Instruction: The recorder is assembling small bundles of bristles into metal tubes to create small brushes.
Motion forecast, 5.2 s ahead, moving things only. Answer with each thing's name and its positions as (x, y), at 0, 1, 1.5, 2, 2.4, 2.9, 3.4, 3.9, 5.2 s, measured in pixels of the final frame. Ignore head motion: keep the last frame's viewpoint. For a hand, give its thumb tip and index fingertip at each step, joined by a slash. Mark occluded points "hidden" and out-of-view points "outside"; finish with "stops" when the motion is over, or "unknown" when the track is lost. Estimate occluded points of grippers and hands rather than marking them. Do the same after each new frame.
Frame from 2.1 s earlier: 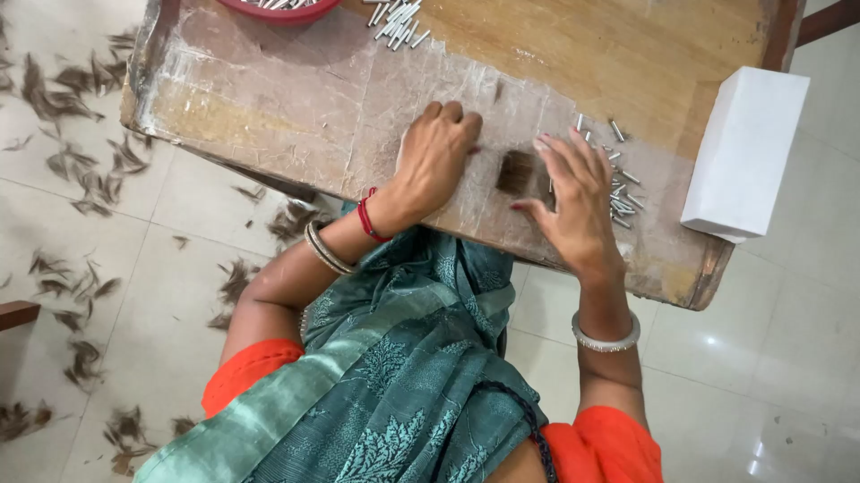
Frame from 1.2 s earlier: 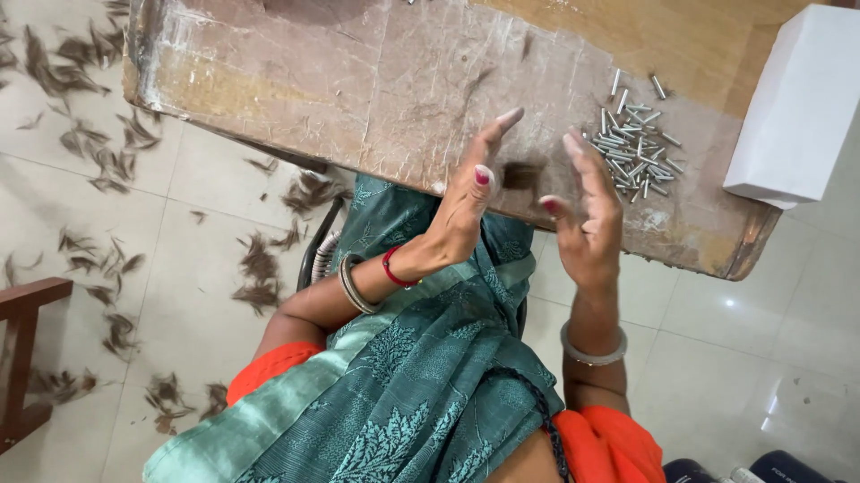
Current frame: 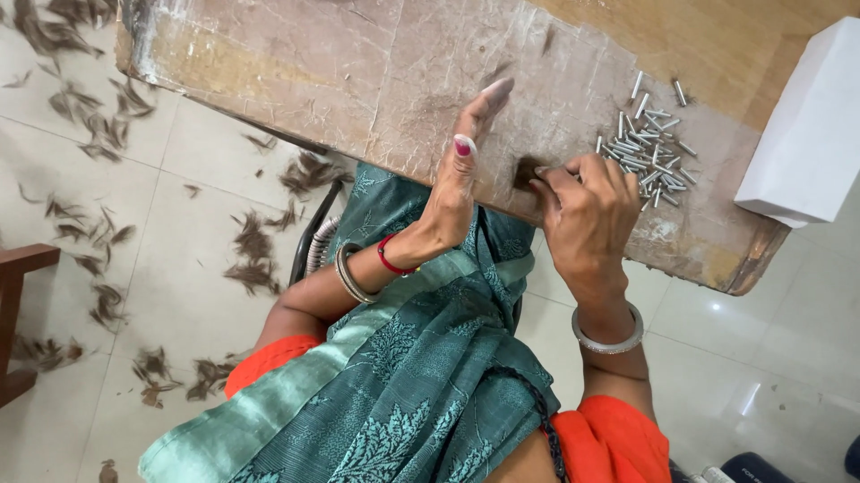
left hand: (455, 147)/(497, 82) (501, 186)/(501, 177) (517, 231)/(540, 205) (514, 217)/(520, 204) (511, 213)/(510, 205) (549, 169)/(550, 172) (549, 163)/(560, 120) (504, 156)/(557, 105) (471, 141)/(522, 86)
right hand: (536, 182)/(545, 168) (539, 194)/(548, 182) (540, 222)/(546, 217) (550, 187)/(545, 180) (569, 164)/(556, 160) (614, 187)/(624, 170) (566, 167)/(569, 156) (600, 193)/(586, 133) (536, 171)/(542, 162)

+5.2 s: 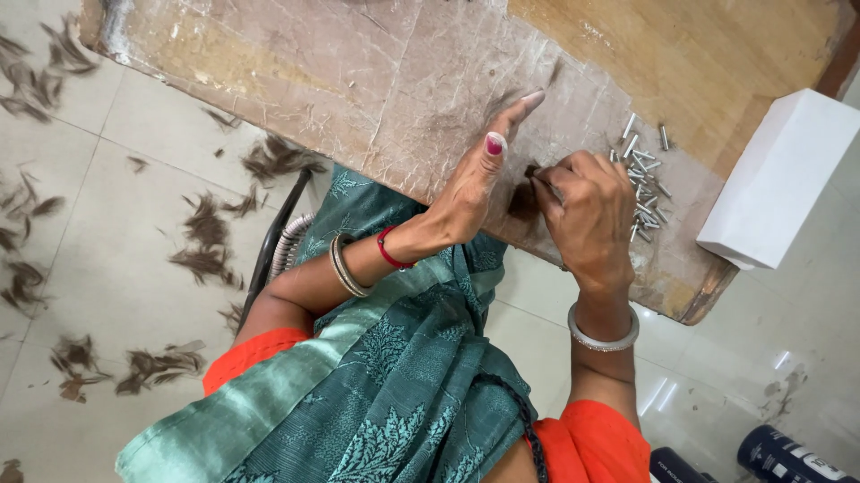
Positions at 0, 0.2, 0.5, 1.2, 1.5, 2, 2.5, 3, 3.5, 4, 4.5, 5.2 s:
small tuft of brown bristles: (533, 170) (534, 168) (528, 162) (553, 177) (560, 204) (565, 201) (555, 163) (559, 165) (589, 188) (589, 185) hidden hidden
small silver metal tube: hidden hidden hidden hidden hidden hidden hidden hidden hidden hidden (600, 188) (560, 184)
left hand: (488, 140)/(534, 94) (502, 139)/(539, 94) (516, 171)/(532, 146) (512, 175)/(510, 165) (549, 214)/(586, 181) (553, 204)/(570, 193) (541, 147)/(554, 145) (545, 153)/(551, 153) (569, 192)/(566, 196) outside (561, 230)/(613, 208) (561, 184)/(570, 191)
right hand: (534, 180)/(541, 172) (536, 178)/(545, 170) (534, 176)/(543, 161) (558, 184)/(564, 173) (566, 209)/(568, 201) (566, 210)/(573, 206) (569, 173)/(572, 158) (573, 188)/(596, 167) (592, 201)/(593, 197) (621, 194)/(616, 195) (587, 203)/(590, 189) (564, 200)/(555, 190)

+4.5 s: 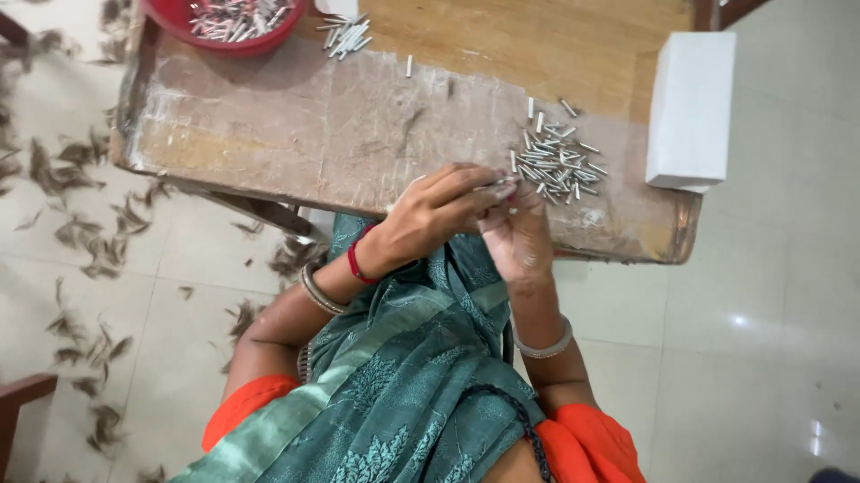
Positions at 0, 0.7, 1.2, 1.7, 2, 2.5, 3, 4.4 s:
small silver metal tube: (507, 180) (480, 189) (489, 189) (491, 196) (495, 204) (495, 209) (482, 221) (461, 197)
left hand: (484, 223)/(506, 189) (480, 188)/(486, 190) (482, 189)/(486, 193) (472, 200)/(474, 186) (474, 208)/(480, 198) (478, 210)/(482, 199) (468, 214)/(474, 208) (451, 193)/(441, 184)
right hand: (512, 197)/(511, 185) (491, 201)/(482, 196) (488, 196)/(493, 186) (513, 200)/(520, 203) (509, 210)/(515, 207) (508, 212)/(513, 209) (496, 213)/(496, 220) (463, 203)/(464, 190)

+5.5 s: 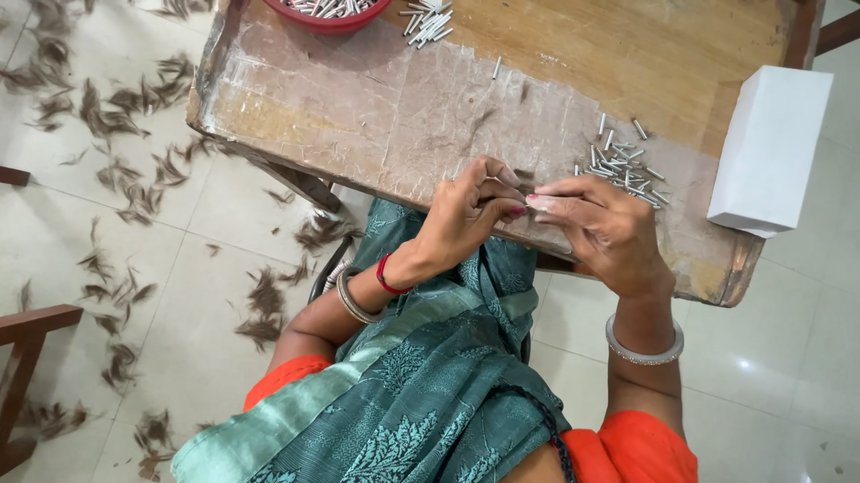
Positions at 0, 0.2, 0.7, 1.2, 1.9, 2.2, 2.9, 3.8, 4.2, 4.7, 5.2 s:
small tuft of brown bristles: hidden hidden hidden hidden hidden hidden (505, 221) (523, 239) (525, 206) (517, 192) (537, 206)
small silver metal tube: (525, 205) (531, 205) (538, 216) (566, 209) hidden hidden hidden hidden hidden hidden hidden
left hand: (513, 200)/(506, 177) (516, 203)/(516, 184) (526, 212)/(531, 205) (525, 214)/(530, 208) (448, 194)/(484, 143) (443, 186)/(479, 138) (494, 230)/(505, 209) (512, 244)/(524, 230) (515, 212)/(516, 204) (500, 193)/(506, 189) (524, 205)/(532, 205)
right hand: (546, 217)/(536, 200) (562, 209)/(544, 203) (558, 209)/(553, 208) (573, 214)/(589, 203) (541, 229)/(563, 193) (512, 226)/(524, 215) (508, 226)/(515, 221) (531, 247)/(535, 245) (535, 219)/(536, 206) (546, 197)/(553, 186) (536, 208)/(540, 209)

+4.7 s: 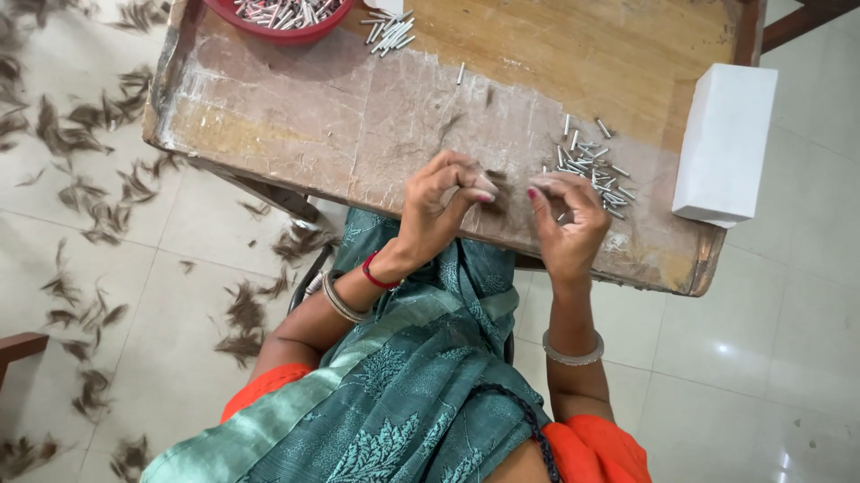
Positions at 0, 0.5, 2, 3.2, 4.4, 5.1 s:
small tuft of brown bristles: (496, 192) (515, 205) hidden hidden hidden hidden
small silver metal tube: hidden hidden (530, 200) (520, 200) (521, 212) (495, 203)
left hand: (480, 193)/(485, 189) (503, 205)/(511, 204) (505, 229)/(533, 205) (510, 200)/(513, 208) (500, 208)/(507, 200) (479, 202)/(479, 194)
right hand: (523, 196)/(529, 186) (515, 207)/(519, 207) (537, 214)/(535, 192) (517, 205)/(520, 206) (532, 214)/(535, 208) (497, 202)/(501, 197)

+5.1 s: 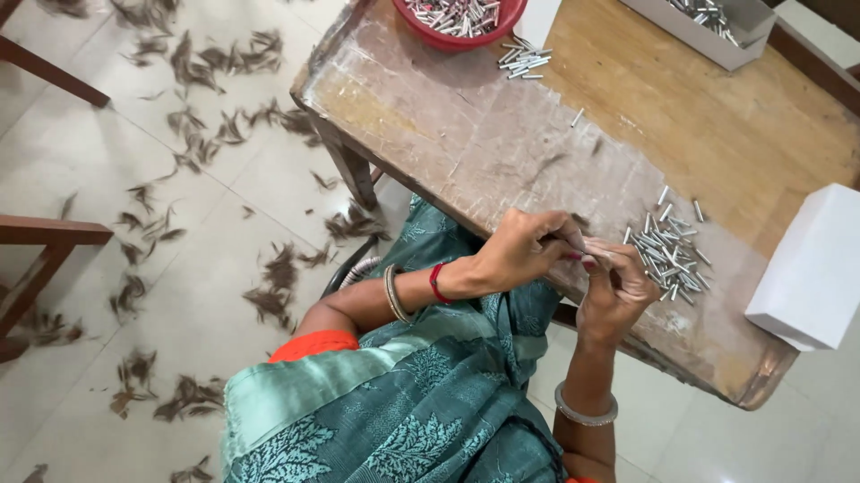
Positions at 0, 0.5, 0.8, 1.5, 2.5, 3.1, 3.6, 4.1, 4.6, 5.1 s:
small silver metal tube: (585, 254) (581, 246) (583, 249) (597, 255) (585, 233) (586, 248) (592, 272) (582, 281) (575, 287) (571, 282)
left hand: (568, 248)/(572, 241) (570, 244)/(568, 235) (574, 247)/(569, 236) (587, 251)/(581, 236) (575, 234)/(563, 212) (567, 242)/(566, 223) (579, 265)/(584, 262) (567, 274)/(574, 273) (564, 276)/(573, 277) (555, 277)/(562, 277)
right hand: (586, 253)/(591, 250) (582, 251)/(591, 236) (622, 273)/(651, 237) (618, 263)/(609, 251) (629, 232)/(636, 233) (593, 266)/(598, 241) (602, 273)/(607, 269) (600, 298)/(600, 291) (594, 296)/(594, 294) (589, 293)/(591, 286)

